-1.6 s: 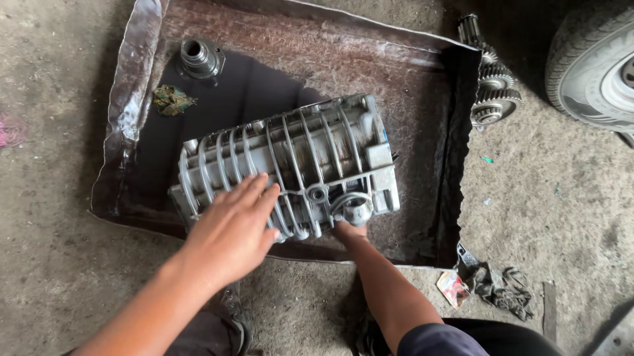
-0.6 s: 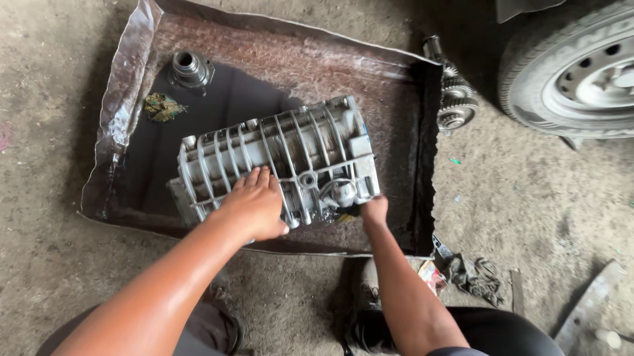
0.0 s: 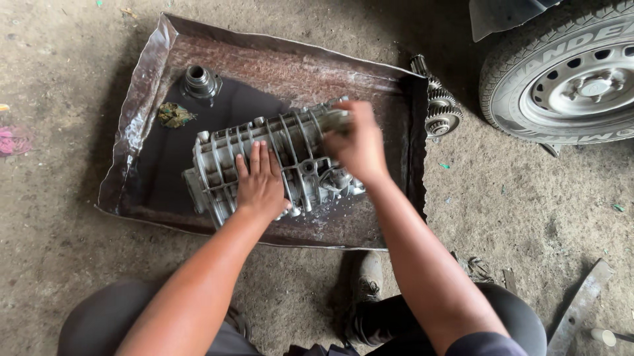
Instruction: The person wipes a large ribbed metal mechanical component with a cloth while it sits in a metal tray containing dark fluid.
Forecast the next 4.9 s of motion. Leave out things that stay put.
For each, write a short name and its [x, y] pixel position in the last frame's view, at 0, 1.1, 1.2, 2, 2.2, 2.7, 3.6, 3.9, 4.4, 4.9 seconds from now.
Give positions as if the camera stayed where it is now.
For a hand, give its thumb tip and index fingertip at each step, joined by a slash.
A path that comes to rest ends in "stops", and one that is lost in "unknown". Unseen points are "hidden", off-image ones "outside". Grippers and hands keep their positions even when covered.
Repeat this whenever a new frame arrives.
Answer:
dirty yellow-green wiping cloth: [335, 126] [295, 143] [288, 136] [287, 135] [297, 147] [305, 121] [321, 116] [325, 119] [322, 115] [323, 111]
right hand: [333, 136]/[340, 114] [302, 142]/[294, 136] [302, 133]/[296, 129] [297, 127]/[297, 129] [308, 152]/[305, 148] [299, 96]/[300, 85] [303, 161]/[301, 154] [318, 157]/[303, 161] [314, 154]/[314, 157] [302, 129]/[297, 129]

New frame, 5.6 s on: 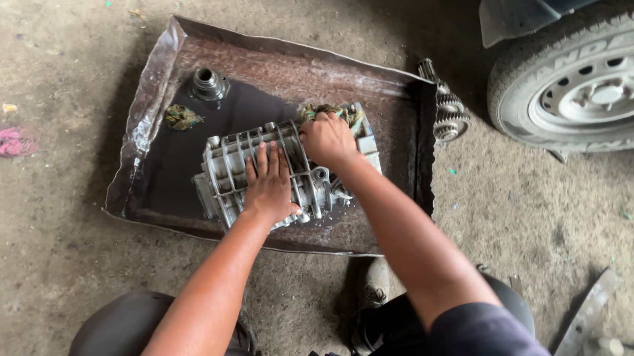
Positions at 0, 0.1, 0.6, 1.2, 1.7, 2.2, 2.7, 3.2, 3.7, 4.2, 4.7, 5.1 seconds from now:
right hand: [307, 135]/[308, 133] [320, 147]/[314, 147] [312, 131]/[302, 131] [312, 136]/[302, 133] [323, 150]/[317, 157] [308, 155]/[313, 155] [307, 132]/[313, 122] [338, 155]/[318, 159] [340, 170]/[313, 159] [331, 177]/[320, 171] [334, 160]/[315, 143] [327, 170]/[314, 163]

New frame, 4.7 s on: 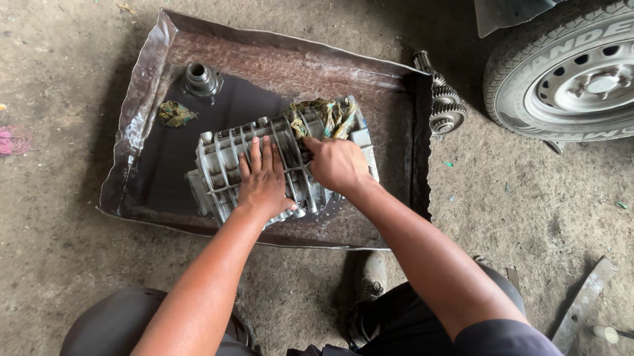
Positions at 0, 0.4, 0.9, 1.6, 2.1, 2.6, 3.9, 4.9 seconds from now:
left hand: [294, 208]/[272, 144] [295, 208]/[273, 144] [294, 208]/[272, 145] [295, 208]/[272, 146] [295, 209]/[273, 146] [295, 209]/[272, 145] [293, 155]/[298, 147] [301, 162]/[305, 144]
right hand: [327, 157]/[308, 140] [320, 167]/[307, 161] [325, 160]/[316, 156] [321, 158]/[307, 145] [316, 168]/[305, 159] [325, 163]/[307, 156] [344, 130]/[340, 124] [342, 134]/[340, 130]

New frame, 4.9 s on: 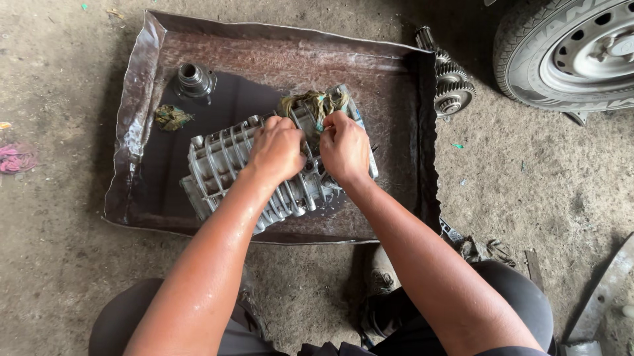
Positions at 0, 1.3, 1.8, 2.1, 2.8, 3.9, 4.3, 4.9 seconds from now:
left hand: [293, 161]/[296, 142] [287, 146]/[296, 141] [292, 145]/[288, 134] [283, 139]/[291, 135] [297, 155]/[293, 149] [279, 133]/[284, 124] [282, 147]/[290, 137] [281, 114]/[281, 106]

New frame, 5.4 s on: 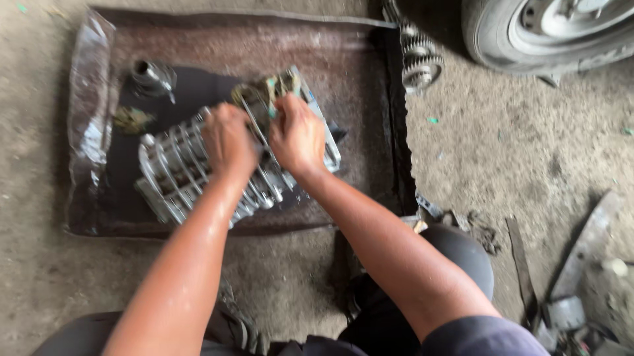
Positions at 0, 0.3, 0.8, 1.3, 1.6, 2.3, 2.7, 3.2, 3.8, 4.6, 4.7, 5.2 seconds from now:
left hand: [242, 137]/[248, 123] [241, 121]/[244, 112] [238, 120]/[240, 111] [228, 109]/[233, 100] [245, 144]/[248, 137] [235, 127]/[239, 117] [246, 151]/[248, 138] [245, 137]/[248, 130] [236, 115]/[241, 112] [236, 115]/[241, 111] [232, 102]/[235, 97] [262, 132]/[267, 125]
right hand: [280, 117]/[280, 105] [282, 119]/[284, 108] [284, 121]/[284, 111] [287, 113]/[282, 103] [291, 109]/[285, 101] [289, 111]/[285, 104] [286, 113]/[281, 105] [283, 113]/[280, 104] [288, 117]/[284, 109] [291, 105]/[287, 100] [292, 107]/[288, 100] [295, 109]/[290, 102]

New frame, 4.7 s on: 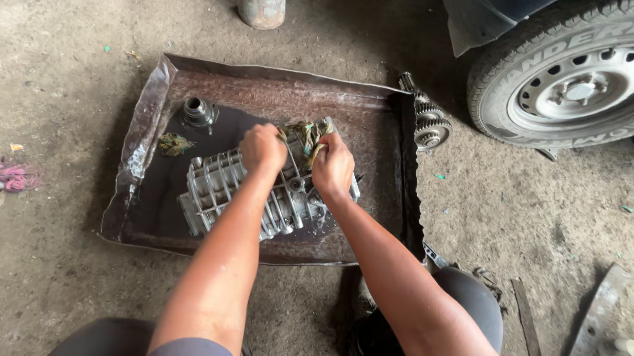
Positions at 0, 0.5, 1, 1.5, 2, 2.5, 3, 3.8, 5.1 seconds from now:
dirty yellow-green wiping cloth: [305, 136] [306, 137] [308, 137] [281, 113] [284, 141] [298, 141] [285, 143] [285, 145] [291, 142]
left hand: [276, 138]/[278, 135] [296, 166]/[301, 160] [290, 154]/[296, 150] [274, 106]/[270, 103] [297, 173]/[303, 166] [296, 149]/[299, 151] [296, 173]/[305, 171] [299, 171]/[303, 162] [295, 168]/[302, 162]

